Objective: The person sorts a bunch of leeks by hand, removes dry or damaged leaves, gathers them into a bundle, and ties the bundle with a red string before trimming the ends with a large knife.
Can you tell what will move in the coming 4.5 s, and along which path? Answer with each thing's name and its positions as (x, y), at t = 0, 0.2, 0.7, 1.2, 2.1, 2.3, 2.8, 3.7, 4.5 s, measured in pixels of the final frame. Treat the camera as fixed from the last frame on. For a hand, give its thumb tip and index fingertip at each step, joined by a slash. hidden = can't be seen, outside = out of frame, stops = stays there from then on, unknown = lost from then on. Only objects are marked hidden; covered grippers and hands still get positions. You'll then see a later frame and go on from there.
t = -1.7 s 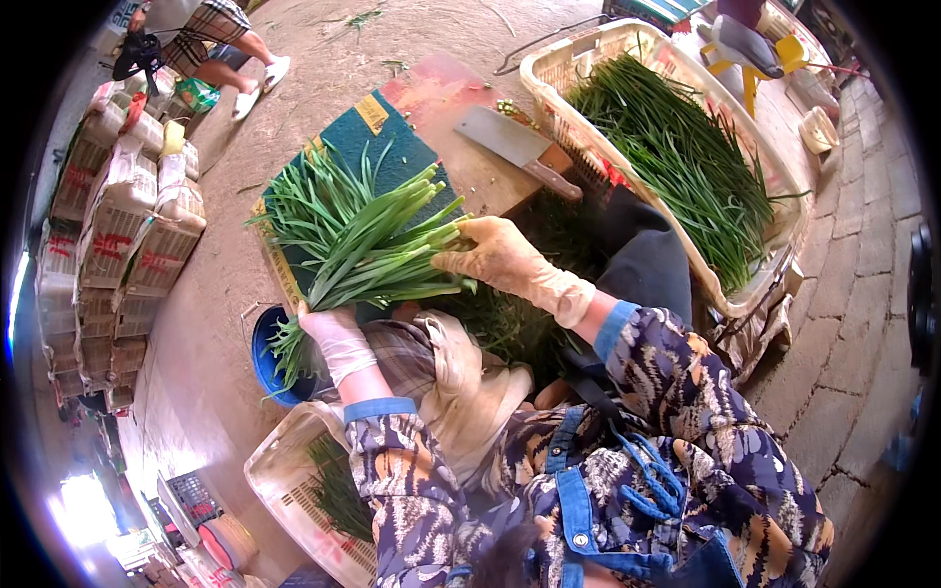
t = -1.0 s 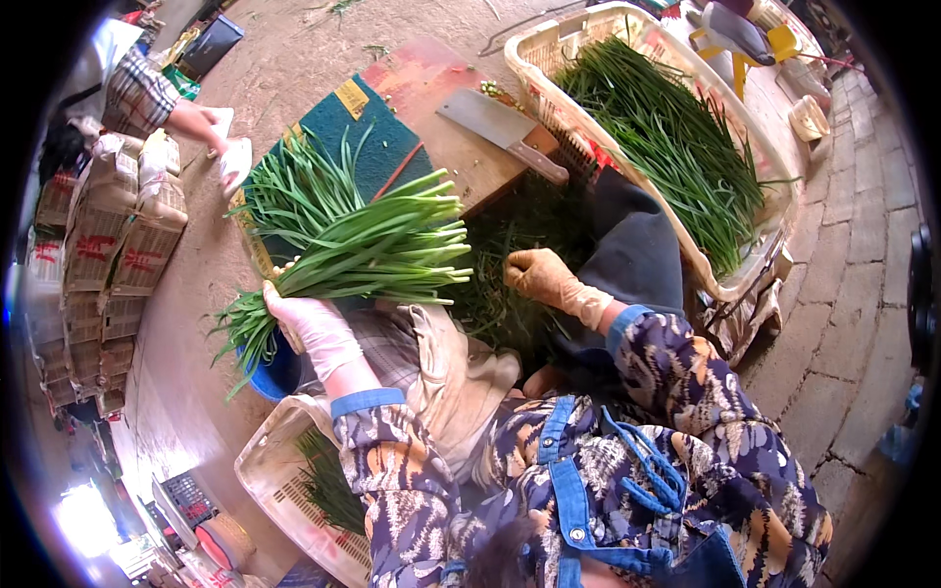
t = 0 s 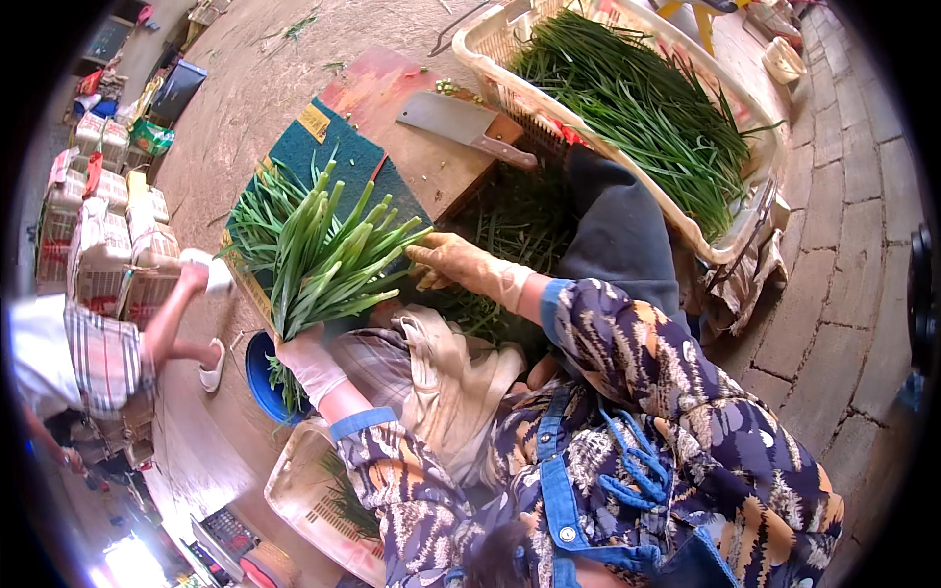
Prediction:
bunch of green leeks: (326, 265) (327, 272) (331, 276) (335, 286) (334, 293) (337, 287) (341, 297) (350, 335) (348, 344)
left hand: (276, 314)/(277, 289) (273, 328)/(273, 303) (263, 333)/(274, 300) (255, 336)/(264, 313) (246, 333)/(252, 308) (246, 330)/(256, 306) (247, 333)/(249, 309) (233, 360)/(226, 327) (236, 361)/(223, 360)
right hand: (405, 248)/(403, 253) (448, 233)/(448, 251) (443, 300)/(448, 302) (449, 328)/(444, 326) (474, 385)/(471, 368) (434, 297)/(424, 275) (449, 335)/(443, 323) (424, 304)/(409, 291) (446, 254)/(447, 258)

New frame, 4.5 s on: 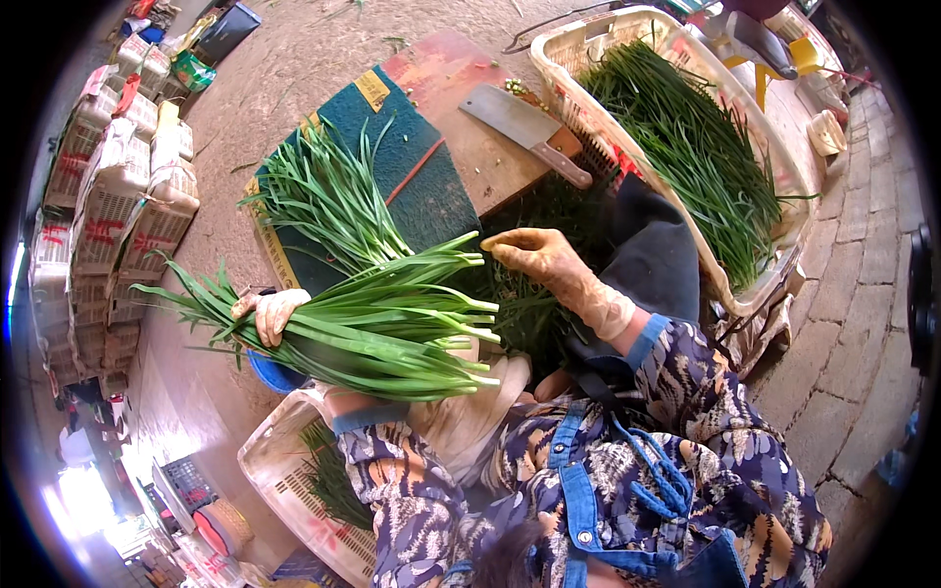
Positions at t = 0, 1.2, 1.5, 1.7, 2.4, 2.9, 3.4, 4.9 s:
bunch of green leeks: (368, 326) (331, 316) (267, 334) (265, 238) (511, 217) (470, 220) (467, 232) (471, 224)
left hand: (242, 322)/(229, 318) (238, 329)/(243, 303) (170, 340)/(188, 305) (210, 236)/(237, 213) (458, 300)/(442, 265) (501, 302)/(504, 291) (484, 290)/(510, 274) (496, 296)/(515, 283)
right hand: (491, 254)/(487, 258) (448, 278)/(443, 283) (505, 277)/(496, 262) (473, 292)/(445, 195) (513, 205)/(482, 193) (492, 276)/(496, 246) (520, 278)/(519, 263) (531, 302)/(535, 289)

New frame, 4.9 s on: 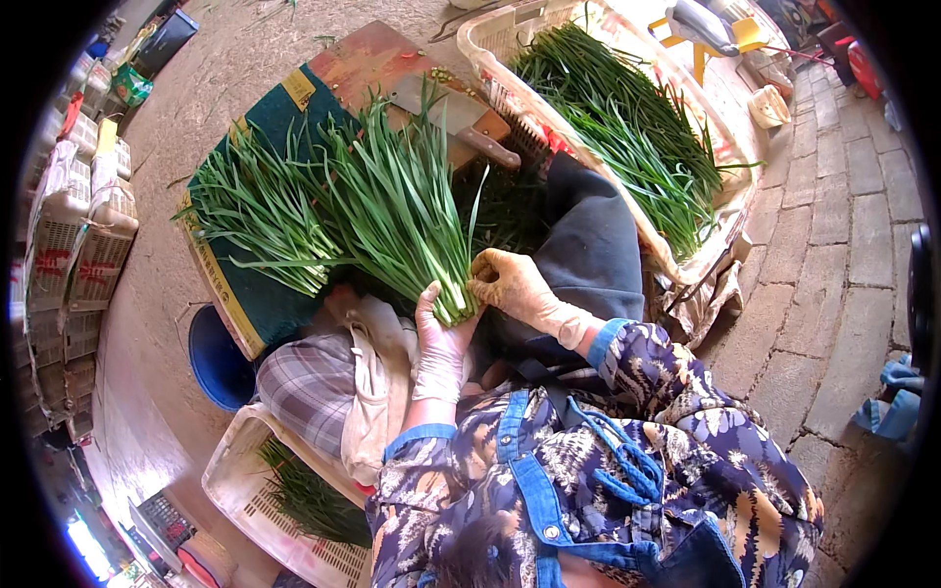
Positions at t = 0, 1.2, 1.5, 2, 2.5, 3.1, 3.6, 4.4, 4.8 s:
bunch of green leeks: (404, 213) (404, 218) (362, 236) (411, 259) (375, 264) (365, 260) (307, 272) (312, 385) (317, 388)
left hand: (434, 284)/(454, 270) (448, 302)/(455, 296) (407, 365)/(407, 355) (431, 397)/(415, 376) (405, 421)/(397, 402) (386, 436)/(379, 422) (275, 435)/(245, 390) (283, 508)/(261, 466) (291, 514)/(270, 466)
right hand: (470, 288)/(474, 274) (512, 311)/(510, 305) (507, 274)/(511, 272) (410, 182)/(411, 189) (536, 245)/(525, 252) (527, 173)/(525, 200) (468, 168)/(458, 189) (417, 358)/(403, 335) (394, 333)/(400, 347)

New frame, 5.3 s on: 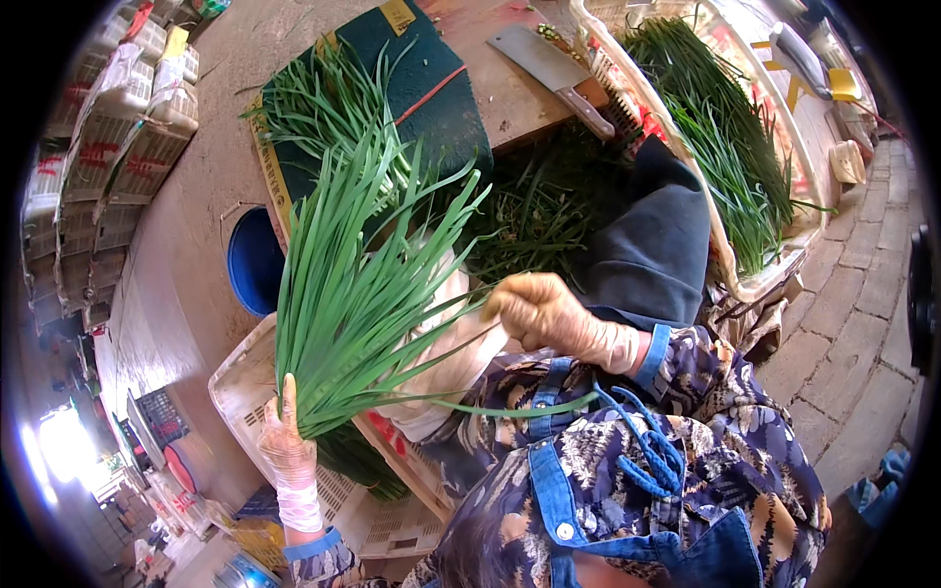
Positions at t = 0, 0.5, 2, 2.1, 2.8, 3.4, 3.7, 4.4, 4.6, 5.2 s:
bunch of green leeks: (360, 301) (354, 300) (358, 42) (371, 46) (371, 96) stops
bunch of green leeks: hidden hidden hidden hidden hidden (698, 168) (733, 159) (705, 172) (725, 159) (719, 162)
left hand: (295, 434)/(287, 377) (291, 430)/(286, 376) (328, 185)/(337, 199) (336, 176)/(345, 189) (302, 163)/(302, 171) (425, 120)/(409, 97) (473, 154)/(471, 127) (495, 176)/(494, 156) (608, 166)/(611, 154) (733, 256)/(736, 250)
right hand: (489, 311)/(483, 318) (488, 192)/(484, 212) (344, 109)/(359, 83) (353, 118)/(375, 79) (441, 144)/(442, 87) (707, 252)/(737, 218) (749, 230)/(753, 198) (726, 247)/(739, 199) (744, 230)/(742, 194) (728, 228)/(733, 206)

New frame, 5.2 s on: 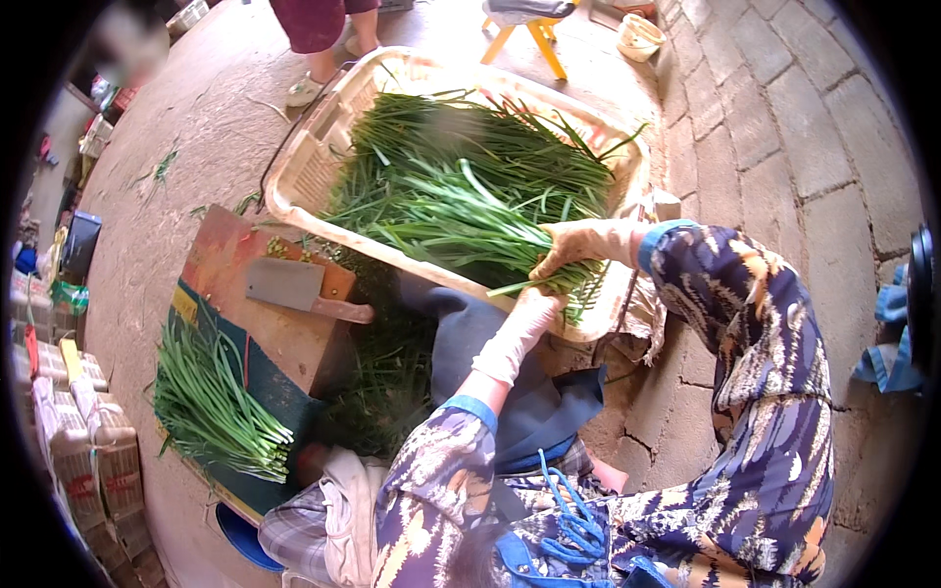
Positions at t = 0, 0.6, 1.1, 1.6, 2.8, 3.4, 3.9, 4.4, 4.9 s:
bunch of green leeks: (478, 228) (495, 209) (499, 242) (405, 300) (178, 384) (243, 493) (255, 490) stops
left hand: (558, 299)/(561, 284) (566, 297)/(535, 279) (571, 326)/(568, 299) (469, 352)/(475, 333) (220, 412)/(201, 396) (186, 511)/(186, 500) (203, 524)/(191, 506) (205, 523)/(191, 504) (202, 525)/(203, 517)
right hand: (531, 285)/(527, 246) (571, 262)/(549, 229) (560, 279)/(550, 263) (487, 414)/(493, 332) (220, 450)/(174, 395) (342, 437)/(304, 402) (315, 450)/(298, 434) (273, 442)/(277, 438) (402, 361)/(393, 359)

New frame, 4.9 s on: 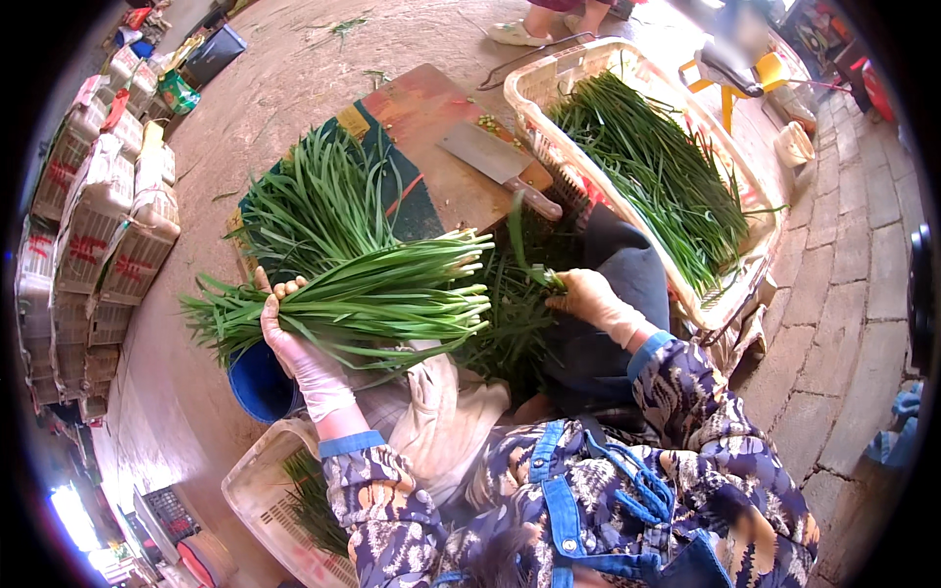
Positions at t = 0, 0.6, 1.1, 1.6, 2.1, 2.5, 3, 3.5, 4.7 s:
bunch of green leeks: (360, 297) (368, 299) (364, 298) (364, 322) (362, 336) (373, 346) (369, 347) (367, 340) (371, 321)
left hand: (270, 294)/(279, 287) (279, 293)/(271, 264) (267, 302)/(275, 299) (251, 325)/(243, 287) (244, 343)/(231, 309) (242, 350)/(231, 305) (239, 353)/(228, 308) (243, 349)/(231, 308) (252, 321)/(248, 289)
right hand: (567, 264)/(562, 257) (478, 272)/(482, 267) (520, 271)/(508, 263) (515, 258)/(511, 264) (512, 295)/(509, 296) (456, 276)/(459, 282) (468, 235)/(464, 233) (525, 240)/(527, 258) (480, 283)/(479, 272)

